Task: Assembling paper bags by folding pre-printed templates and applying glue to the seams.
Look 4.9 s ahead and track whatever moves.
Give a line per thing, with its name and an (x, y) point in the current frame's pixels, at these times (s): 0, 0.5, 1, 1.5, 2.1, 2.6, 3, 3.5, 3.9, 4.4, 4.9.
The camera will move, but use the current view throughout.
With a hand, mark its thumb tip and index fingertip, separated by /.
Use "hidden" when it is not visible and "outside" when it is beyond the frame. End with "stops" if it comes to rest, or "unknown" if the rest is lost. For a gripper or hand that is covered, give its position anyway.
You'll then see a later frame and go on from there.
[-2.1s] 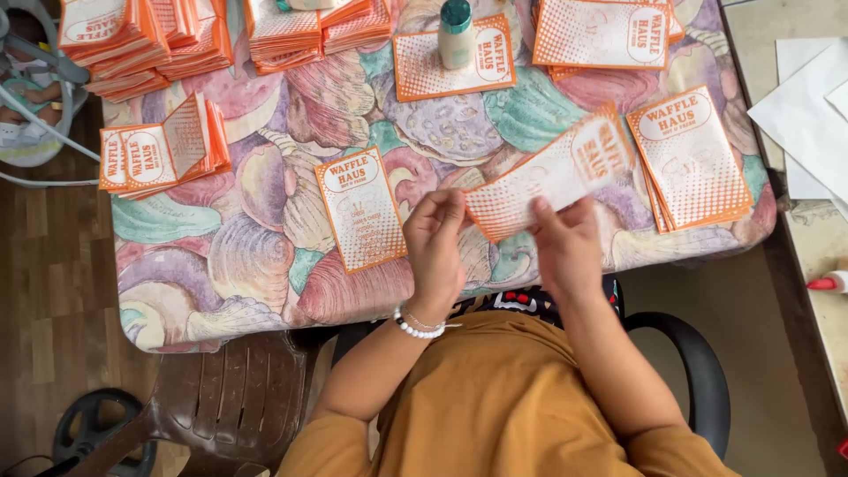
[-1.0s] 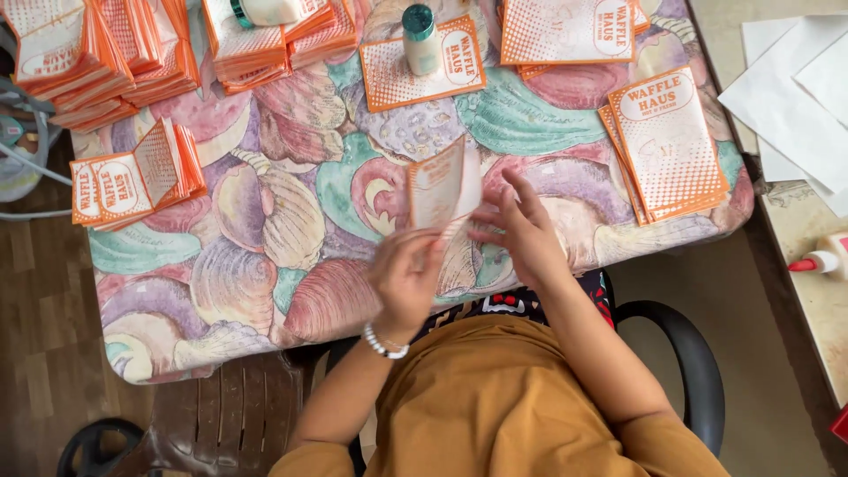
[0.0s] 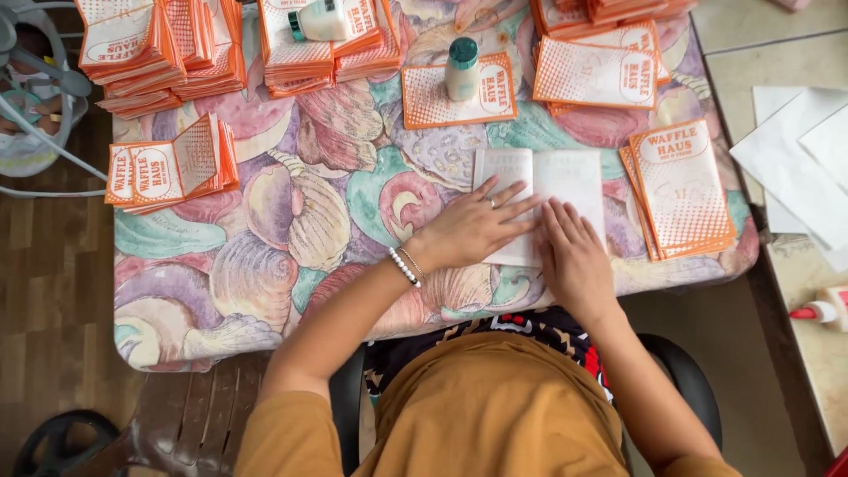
white glue bottle with red tip: (829, 309) (829, 309) (800, 284) (775, 263) (534, 249) (528, 254) (521, 254) (548, 248) (540, 251) (540, 250) (560, 249)
left hand: (517, 237)/(545, 221) (509, 243)/(540, 217) (510, 240)/(543, 219) (497, 252)/(519, 226) (494, 260)/(522, 222) stops
right hand: (541, 236)/(545, 202) (641, 216)/(652, 188) unknown

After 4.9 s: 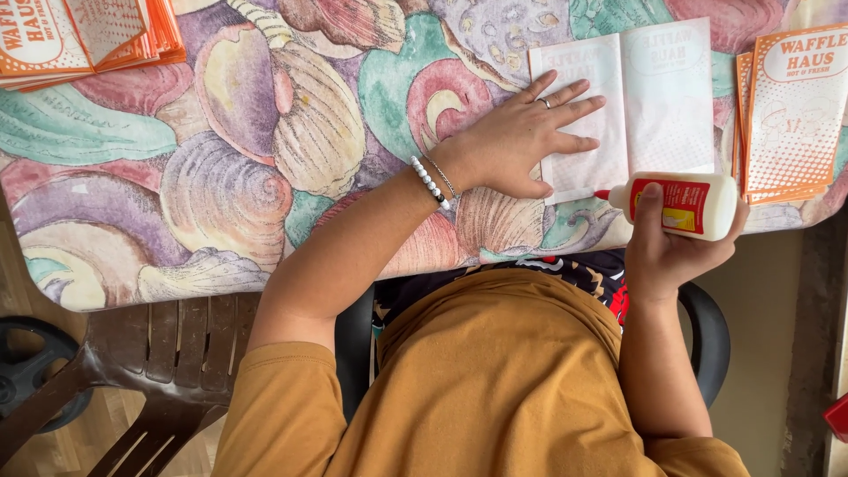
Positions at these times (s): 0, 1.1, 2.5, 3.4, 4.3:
white glue bottle with red tip: (674, 204) (711, 204) (759, 220) (667, 219) (662, 224)
left hand: (547, 192)/(596, 146) (544, 192)/(596, 145) (609, 186)/(641, 159) (565, 206)/(587, 170) (566, 207)/(586, 169)
right hand: (659, 189)/(731, 192) (695, 189)/(776, 206) (747, 203)/(832, 208) (649, 201)/(697, 208) (642, 209)/(703, 208)

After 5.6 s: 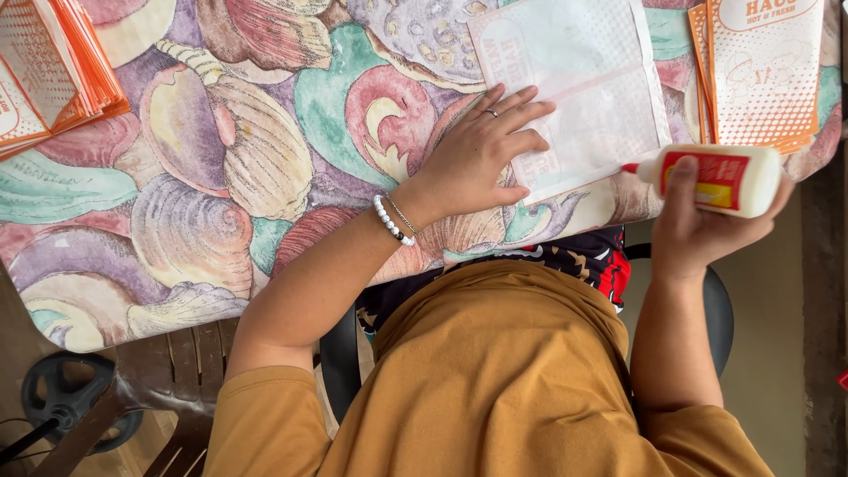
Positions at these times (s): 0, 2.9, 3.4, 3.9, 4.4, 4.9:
orange and white Waffle Haus bag template: (570, 90) (580, 88) (580, 90) (575, 96) (583, 106) (583, 120)
white glue bottle with red tip: (709, 179) hidden outside stops
left hand: (528, 190)/(541, 153) (533, 109)/outside (531, 104)/(526, 29) (521, 106)/(537, 34) (528, 109)/(518, 6) (543, 138)/outside

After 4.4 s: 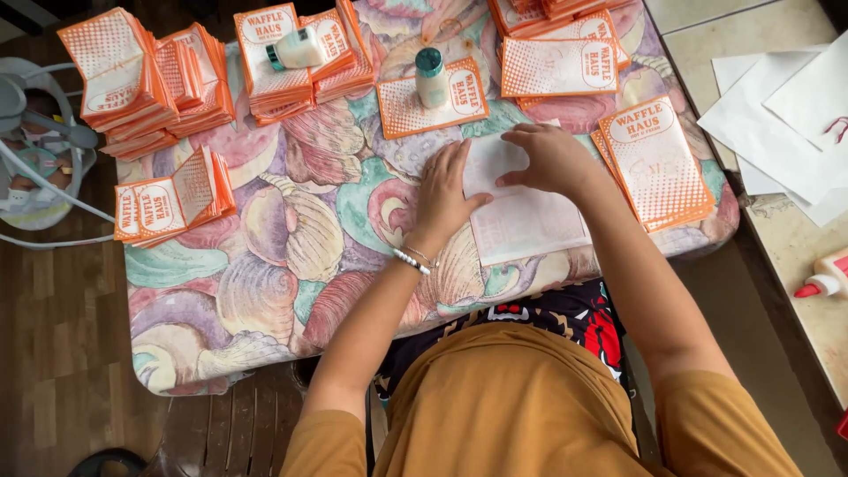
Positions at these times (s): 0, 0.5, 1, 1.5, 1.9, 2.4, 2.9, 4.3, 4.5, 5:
orange and white Waffle Haus bag template: (526, 193) (520, 200) (527, 233) (557, 236) (545, 248) (541, 260) (538, 265) (529, 263) (519, 250) (511, 252)
left hand: (489, 198)/(469, 138) (488, 209)/(427, 129) (529, 224)/(520, 184) (532, 242)/(521, 237) (523, 239)/(517, 211) (520, 232)/(517, 223) (518, 234)/(517, 228) (513, 246)/(510, 243) (488, 221)/(488, 216) (526, 231)/(516, 196)
right hand: (502, 181)/(503, 136) (509, 171)/(521, 153) (594, 267)/(605, 254) (614, 250)/(674, 183) (568, 234)/(635, 186) (585, 233)/(651, 194) (585, 235)/(650, 198) (584, 235)/(586, 238) (584, 254)/(611, 188) (519, 236)/(550, 141)

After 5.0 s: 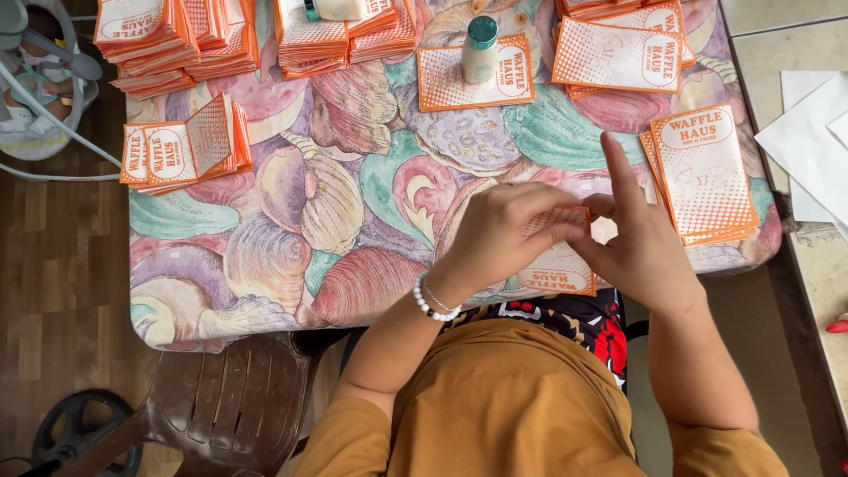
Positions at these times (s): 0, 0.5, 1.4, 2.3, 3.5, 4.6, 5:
orange and white Waffle Haus bag template: (556, 252) (583, 218) (595, 238) (557, 214) (554, 211) (719, 202) (700, 170)
left hand: (578, 232)/(574, 193) (512, 195)/(512, 191) (517, 206)/(516, 197) (506, 232)/(522, 201) (517, 247)/(533, 214) (632, 211)/(618, 189) (689, 165)/(643, 144)
right hand: (564, 235)/(618, 138) (657, 210)/(735, 163) (674, 216)/(744, 182) (589, 179)/(600, 156) (584, 200)/(581, 170) (721, 214)/(763, 168) (702, 181)/(738, 156)

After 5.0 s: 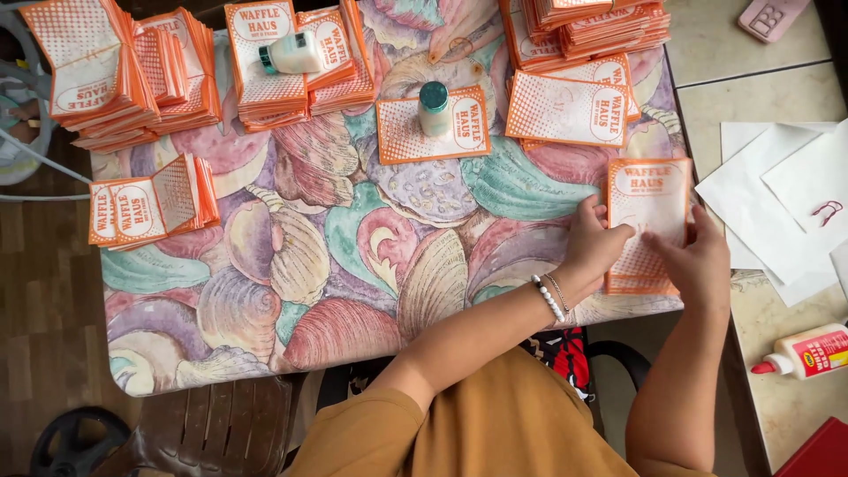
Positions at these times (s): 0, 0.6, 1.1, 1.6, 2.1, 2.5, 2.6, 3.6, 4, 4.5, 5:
orange and white Waffle Haus bag template: (647, 223) (687, 213) (659, 224) (613, 130) (592, 104) (593, 93) (595, 92) (587, 95) stops
small stack of Waffle Haus paper bags: (647, 229) (687, 209) (660, 220) (613, 131) (592, 107) (593, 96) (595, 95) (586, 98) stops
small white bottle with green cap: (433, 109) (433, 109) (433, 109) (433, 109) (433, 109) (433, 109) (433, 109) (416, 107) (416, 112) (398, 98) (419, 96)
orange and white Waffle Haus paper bag: (433, 126) (433, 126) (433, 126) (433, 126) (433, 126) (433, 126) (433, 126) (433, 126) (445, 131) (446, 128) (489, 280)
left hand: (631, 226)/(595, 195) (644, 224)/(640, 184) (607, 217)/(604, 217) (564, 139)/(535, 83) (548, 150)/(540, 65) (542, 130)/(547, 48) (542, 137)/(544, 53) (442, 115)/(412, 97) (441, 117)/(415, 99) (424, 107)/(398, 86) (444, 119)/(407, 75)
right hand: (647, 233)/(682, 208) (652, 230)/(699, 200) (681, 251)/(790, 200) (668, 131)/(672, 97) (591, 157)/(670, 76) (613, 128)/(658, 62) (619, 130)/(665, 62) (463, 119)/(488, 118) (469, 99)/(479, 84) (471, 112)/(478, 106) (525, 245)/(525, 238)

